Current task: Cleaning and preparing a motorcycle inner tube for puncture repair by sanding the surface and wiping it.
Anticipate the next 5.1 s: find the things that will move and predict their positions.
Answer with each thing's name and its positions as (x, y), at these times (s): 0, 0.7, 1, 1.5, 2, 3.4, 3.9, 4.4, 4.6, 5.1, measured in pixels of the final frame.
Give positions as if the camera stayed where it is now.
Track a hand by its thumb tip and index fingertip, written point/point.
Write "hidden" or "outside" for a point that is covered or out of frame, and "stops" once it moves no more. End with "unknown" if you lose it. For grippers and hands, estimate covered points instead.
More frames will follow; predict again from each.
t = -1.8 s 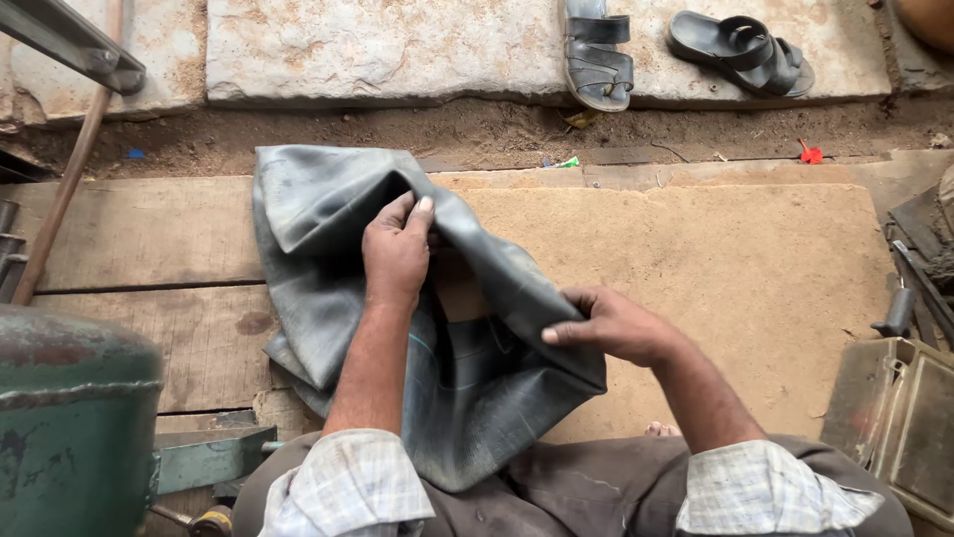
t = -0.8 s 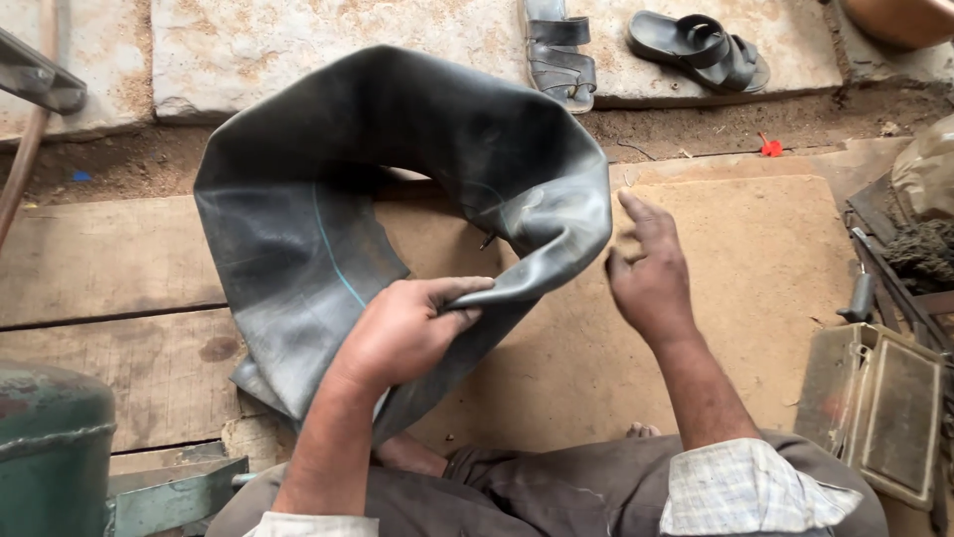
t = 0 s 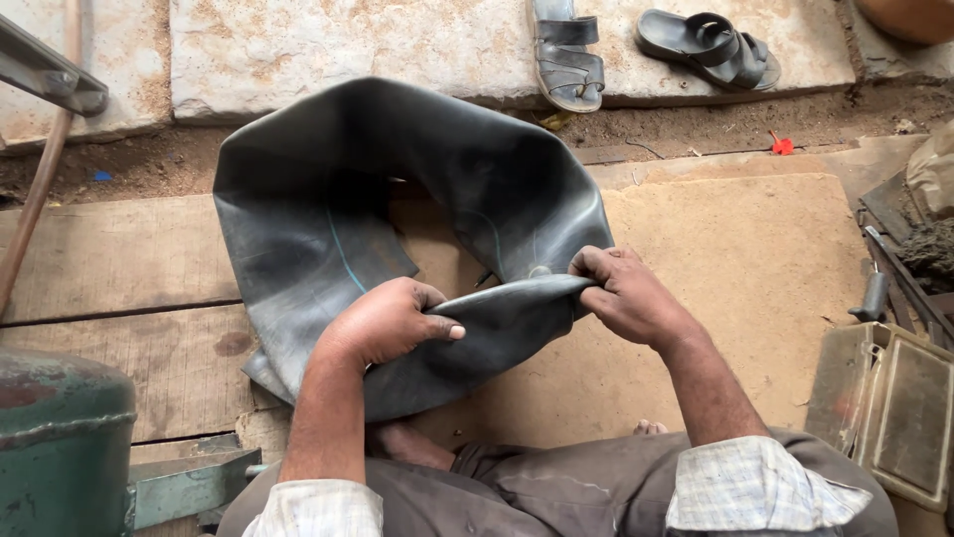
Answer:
black rubber inner tube: (414, 246) (414, 239) (412, 235) (430, 243) (440, 226) (437, 255) (462, 269) (445, 255) (449, 246) (455, 251)
left hand: (460, 335)/(446, 324) (439, 330)/(432, 314) (456, 324)/(448, 308) (490, 324)/(484, 311) (421, 327)/(429, 312) (418, 385)/(427, 364) (370, 342)/(352, 332) (398, 256)/(373, 272) (403, 258)/(374, 272) (387, 263)/(357, 241)
right hand: (591, 293)/(578, 290) (601, 276)/(588, 273) (565, 293)/(549, 248) (530, 316)/(544, 290) (545, 326)/(552, 318) (630, 302)/(618, 293) (674, 293)/(659, 305) (638, 321)/(631, 324) (638, 310)/(630, 314) (637, 310)/(640, 301)

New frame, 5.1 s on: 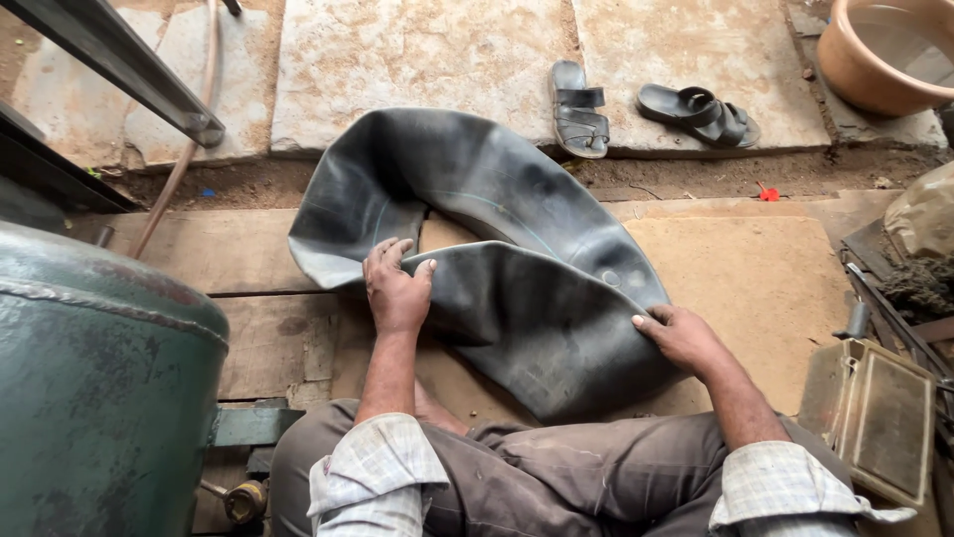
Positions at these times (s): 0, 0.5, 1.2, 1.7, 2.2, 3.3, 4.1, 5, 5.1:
black rubber inner tube: (484, 261) (490, 266) (542, 251) (535, 252) (541, 245) (508, 263) (544, 237) (531, 298) (530, 297)
left hand: (432, 264)/(411, 246) (426, 278)/(407, 254) (572, 365)/(581, 362) (568, 364)/(576, 362) (548, 328)/(530, 321) (409, 287)/(399, 281) (276, 176)/(193, 115) (404, 320)/(370, 300) (410, 322)/(376, 306)
right hand: (636, 321)/(641, 318) (641, 322)/(647, 313) (603, 354)/(592, 327) (595, 368)/(567, 329) (577, 377)/(563, 352) (624, 343)/(663, 317) (812, 289)/(800, 277) (678, 314)/(685, 308) (668, 318)/(677, 312)

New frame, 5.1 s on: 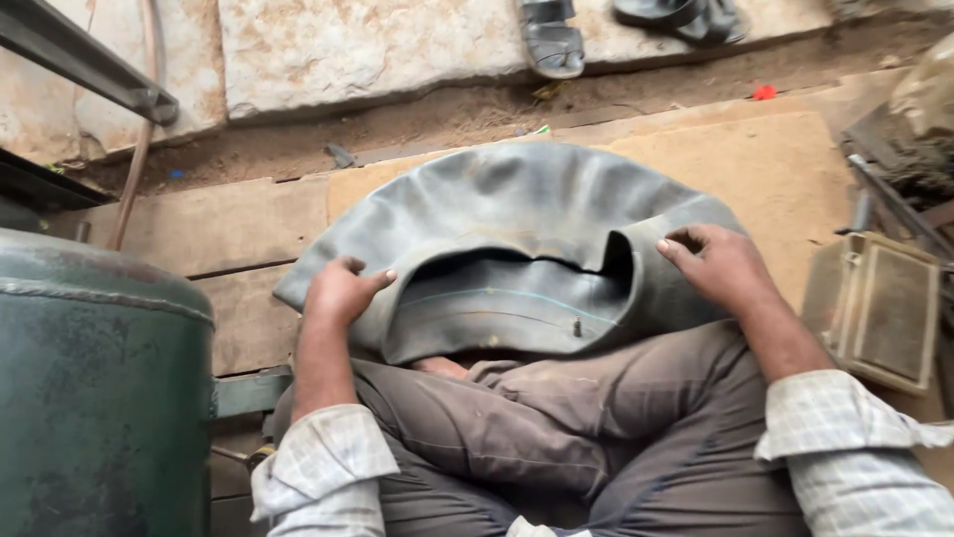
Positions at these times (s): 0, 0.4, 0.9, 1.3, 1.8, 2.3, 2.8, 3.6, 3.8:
black rubber inner tube: (514, 242) (524, 250) (518, 245) (510, 252) (505, 264) (504, 258) (512, 260) (517, 267) (509, 278)
left hand: (393, 282)/(357, 269) (437, 299)/(415, 249) (402, 240)/(393, 244) (407, 253)/(396, 253) (441, 345)/(434, 317) (448, 346)/(447, 294) (452, 344)/(446, 296) (460, 313)/(447, 299) (440, 307)/(432, 278)
right hand: (661, 247)/(671, 239) (613, 257)/(609, 222) (671, 206)/(674, 207) (666, 219)/(664, 223) (619, 307)/(619, 293) (618, 333)/(606, 298) (614, 330)/(606, 299) (618, 280)/(621, 279) (639, 287)/(639, 279)

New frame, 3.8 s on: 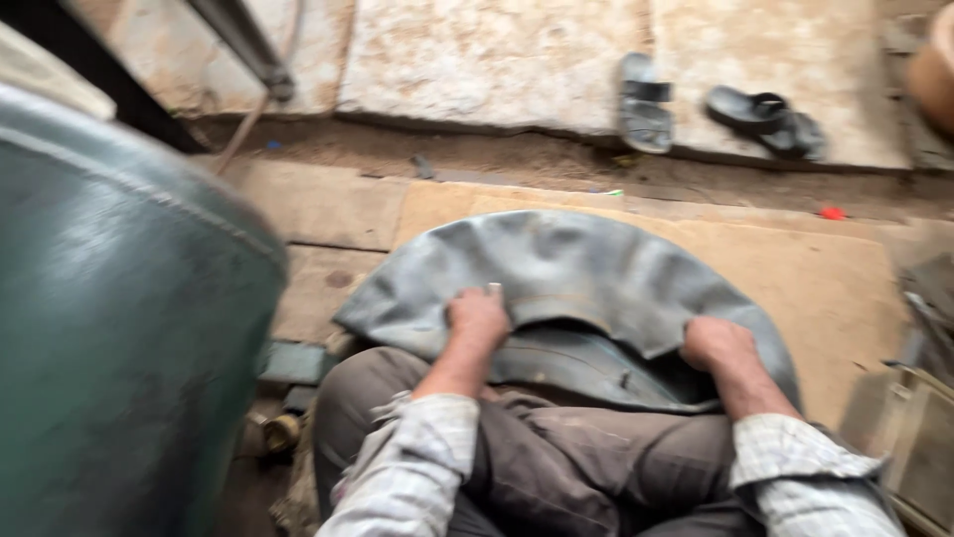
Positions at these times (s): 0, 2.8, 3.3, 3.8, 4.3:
black rubber inner tube: (569, 306) (577, 276) stops
left hand: (496, 316)/(493, 289) (481, 288)/(462, 263) unknown

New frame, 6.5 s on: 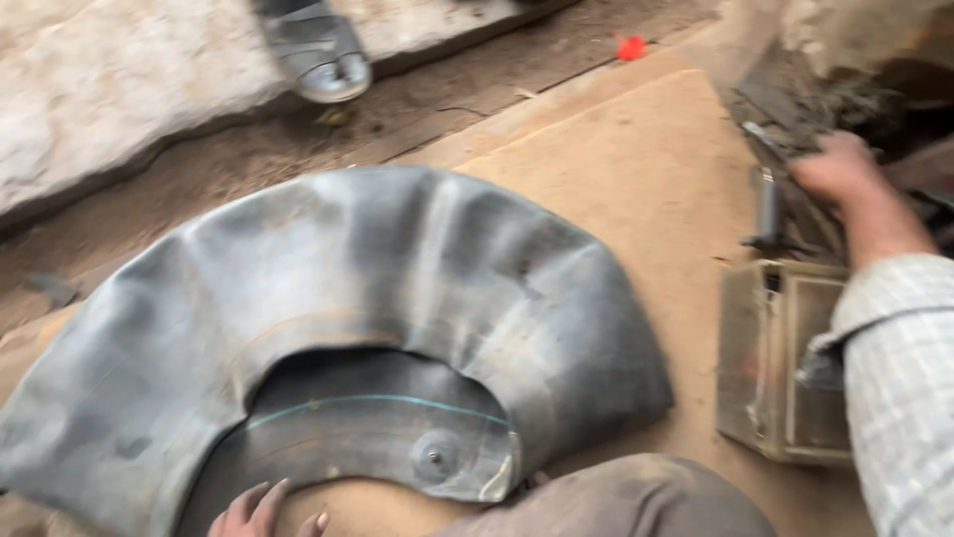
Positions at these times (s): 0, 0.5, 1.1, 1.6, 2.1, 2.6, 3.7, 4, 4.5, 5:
black rubber inner tube: (358, 321) (358, 321) (328, 319) (332, 319) (323, 339) (320, 341) (292, 329) (288, 333) (269, 367) (191, 407)
dirty dark rag: (838, 113) (787, 88) (455, 296) (472, 301) (405, 257) (571, 184) (182, 280) (358, 195) (271, 304) outside
right hand: (788, 167)/(805, 140) (869, 54)/(891, 18) (488, 321)/(468, 278) (527, 271)/(512, 256) (449, 251)/(447, 236) (577, 220)/(597, 191) (286, 243)/(259, 233) (386, 172)/(383, 164) (341, 302)/(318, 291) (183, 451)/(128, 443)

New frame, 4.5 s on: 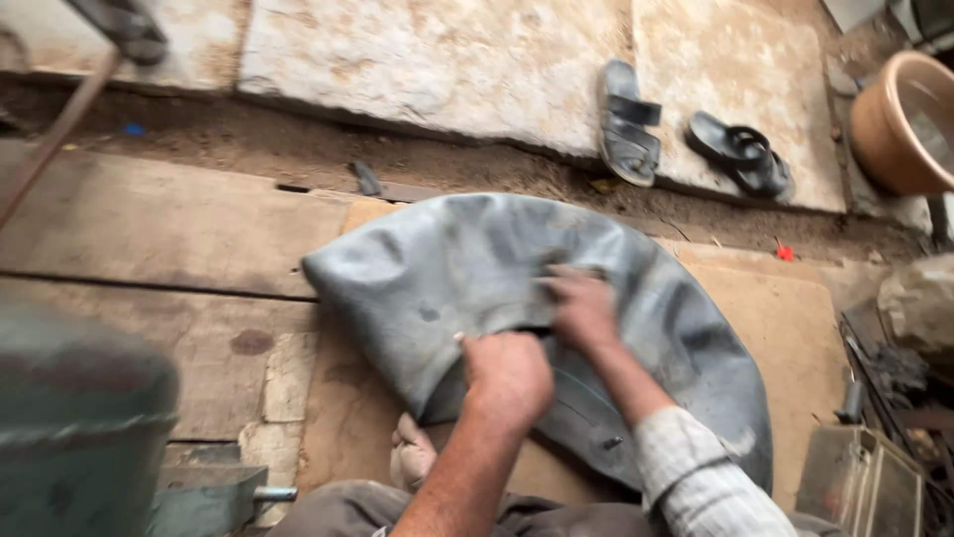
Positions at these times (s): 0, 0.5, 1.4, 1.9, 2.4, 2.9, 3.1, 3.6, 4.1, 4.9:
black rubber inner tube: (544, 321) (533, 320) (572, 326) (604, 356) (798, 465) (588, 386) (570, 358) (566, 379) (564, 364) (557, 355)
dirty dark rag: (571, 274) (382, 300) (638, 322) (715, 425) outside (786, 335) (698, 381) (686, 368) (669, 376) (659, 395)
left hand: (534, 363)/(523, 355) (614, 335)/(606, 338) (510, 321)/(490, 312) (452, 382)/(431, 364) (479, 299)/(449, 331) (509, 336)/(458, 264) (483, 403)/(443, 328) (498, 431)/(448, 332) (492, 466)/(477, 353) (503, 440)/(487, 345)
right hand: (552, 300)/(538, 281) (392, 349)/(360, 317) (664, 350)/(655, 342) (699, 454)/(708, 444) outside (768, 343)/(781, 316) (695, 403)/(700, 361) (687, 376)/(696, 351) (665, 394)/(663, 362) (671, 423)/(652, 392)

